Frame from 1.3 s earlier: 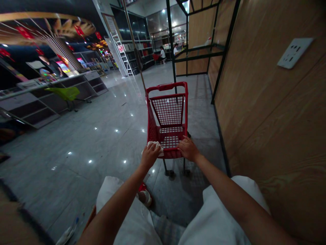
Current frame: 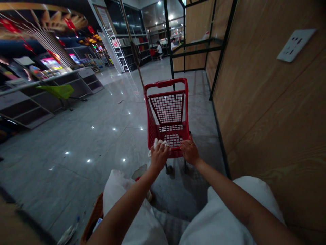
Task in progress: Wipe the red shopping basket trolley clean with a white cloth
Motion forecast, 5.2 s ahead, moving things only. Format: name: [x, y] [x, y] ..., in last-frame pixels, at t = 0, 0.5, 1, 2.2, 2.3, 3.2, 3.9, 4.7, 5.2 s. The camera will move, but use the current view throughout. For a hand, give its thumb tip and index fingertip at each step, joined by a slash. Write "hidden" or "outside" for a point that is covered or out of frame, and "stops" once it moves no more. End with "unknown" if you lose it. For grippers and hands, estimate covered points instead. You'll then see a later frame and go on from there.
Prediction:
red shopping basket trolley: [168, 122] [168, 123] [171, 122] [177, 121] [177, 121] [172, 124] [171, 125] [169, 122] [167, 122]
white cloth: [158, 146] [158, 148] [159, 144] [174, 134] [177, 135] [174, 138] [180, 139] [178, 134] [177, 133]
left hand: [170, 151]/[170, 146] [167, 151]/[166, 147] [166, 150]/[167, 146] [182, 137]/[182, 136] [185, 137]/[184, 136] [177, 142]/[179, 137] [192, 143]/[190, 143] [185, 135]/[183, 135] [187, 134]/[185, 133]
right hand: [181, 147]/[178, 148] [181, 148]/[178, 149] [188, 144]/[185, 145] [189, 148]/[187, 143] [191, 148]/[188, 144] [197, 148]/[194, 146] [196, 148]/[194, 146] [196, 140]/[193, 137] [191, 136]/[191, 135]

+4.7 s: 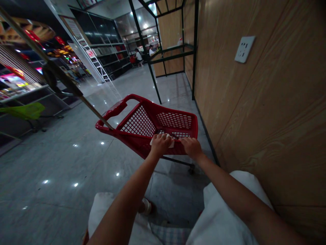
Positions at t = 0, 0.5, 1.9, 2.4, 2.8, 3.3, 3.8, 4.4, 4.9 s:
red shopping basket trolley: [153, 130] [150, 130] [147, 133] [149, 134] [146, 135] stops
white cloth: [163, 141] [162, 139] [134, 140] [148, 142] [149, 144] [138, 146] [158, 144] [142, 147] [144, 145]
left hand: [170, 140]/[168, 140] [172, 139]/[170, 138] [143, 141]/[142, 139] [156, 144]/[156, 140] [160, 145]/[156, 141] [144, 146]/[144, 143] [169, 146]/[167, 141] [153, 146]/[151, 143] [149, 146]/[151, 140]
right hand: [181, 143]/[179, 141] [176, 140]/[177, 139] [175, 140]/[178, 141] [177, 140]/[181, 141] [175, 142]/[179, 143] [179, 140]/[184, 141] [177, 143]/[181, 143] stops

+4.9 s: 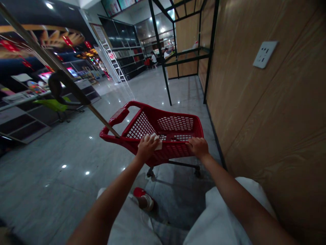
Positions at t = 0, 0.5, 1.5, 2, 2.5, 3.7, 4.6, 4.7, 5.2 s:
red shopping basket trolley: [156, 133] [160, 136] [166, 149] [174, 148] [178, 158] [166, 157] [163, 157] [165, 158] [167, 165]
white cloth: [154, 142] [112, 140] [141, 145] [159, 138] [165, 147] [142, 153] [125, 149] [127, 155] [152, 164]
left hand: [158, 144]/[160, 138] [105, 147]/[114, 142] [145, 146]/[151, 142] [173, 141]/[176, 136] [177, 153]/[181, 144] [152, 155]/[155, 148] [127, 142]/[132, 141] [128, 146]/[134, 144] [151, 155]/[153, 155]
right hand: [185, 143]/[190, 144] [191, 140]/[195, 141] [159, 151]/[166, 146] [173, 157]/[175, 149] [188, 165]/[192, 159] [174, 167]/[179, 158] [181, 170]/[183, 157] [189, 168]/[189, 157] [167, 162]/[159, 146]

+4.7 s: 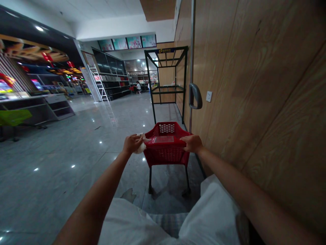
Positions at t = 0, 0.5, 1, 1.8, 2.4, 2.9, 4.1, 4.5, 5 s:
white cloth: [140, 144] [160, 145] [162, 148] [172, 145] [169, 146] [168, 147] [177, 146] [174, 145] [169, 146]
left hand: [142, 136]/[143, 137] [160, 137]/[160, 140] [163, 145]/[165, 147] [170, 143]/[173, 147] [169, 143]/[171, 146] [168, 143]/[170, 145] [183, 149]/[180, 142] [180, 149]/[176, 141] [174, 146]/[172, 141]
right hand: [181, 146]/[180, 141] [171, 138]/[165, 132] [173, 140]/[173, 143] [176, 145]/[179, 147] [181, 146]/[183, 149] [183, 146]/[184, 148] stops

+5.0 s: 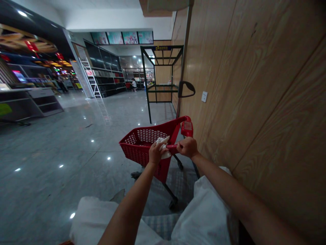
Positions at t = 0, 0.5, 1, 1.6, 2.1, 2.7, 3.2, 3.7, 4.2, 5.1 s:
white cloth: [164, 147] [162, 148] [169, 147] [166, 147] [171, 146] [172, 146] [154, 152] [169, 148] [168, 148] [161, 156]
left hand: [169, 147]/[166, 142] [164, 148]/[163, 142] [170, 150]/[170, 143] [169, 149]/[169, 142] [175, 150]/[174, 142] [174, 149]/[174, 142] [157, 151]/[158, 146] [172, 148]/[171, 143] [172, 149]/[171, 140] [163, 155]/[162, 151]
right hand: [178, 144]/[179, 147] [179, 145]/[179, 147] [180, 144]/[180, 146] [180, 144]/[180, 146] [180, 144]/[180, 146] [180, 144]/[180, 147] [186, 144]/[186, 146] [173, 146]/[175, 142] [174, 146]/[175, 144] [176, 148]/[177, 146]

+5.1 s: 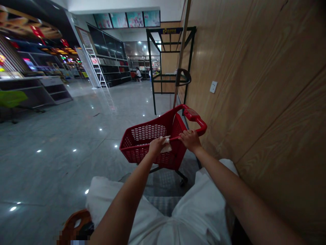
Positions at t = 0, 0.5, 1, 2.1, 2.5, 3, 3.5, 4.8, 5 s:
red shopping basket trolley: [159, 140] [158, 140] [157, 140] [162, 140] [161, 139] [162, 138] [163, 135] [172, 134] [172, 133]
white cloth: [165, 144] [170, 143] [166, 143] [145, 150] [162, 146] [141, 155] [155, 160] [160, 157] [167, 158]
left hand: [166, 144]/[165, 140] [174, 140]/[173, 138] [169, 142]/[167, 139] [147, 148]/[146, 146] [166, 145]/[166, 139] [144, 153]/[144, 146] [154, 163]/[159, 155] [163, 158]/[166, 151] [169, 160]/[170, 153]
right hand: [179, 138]/[180, 136] [176, 138]/[178, 137] [175, 138]/[177, 137] [184, 135]/[185, 134] [176, 149]/[171, 138] [175, 146]/[172, 135] [175, 151]/[167, 143] [174, 163]/[177, 159] [173, 161]/[175, 159]

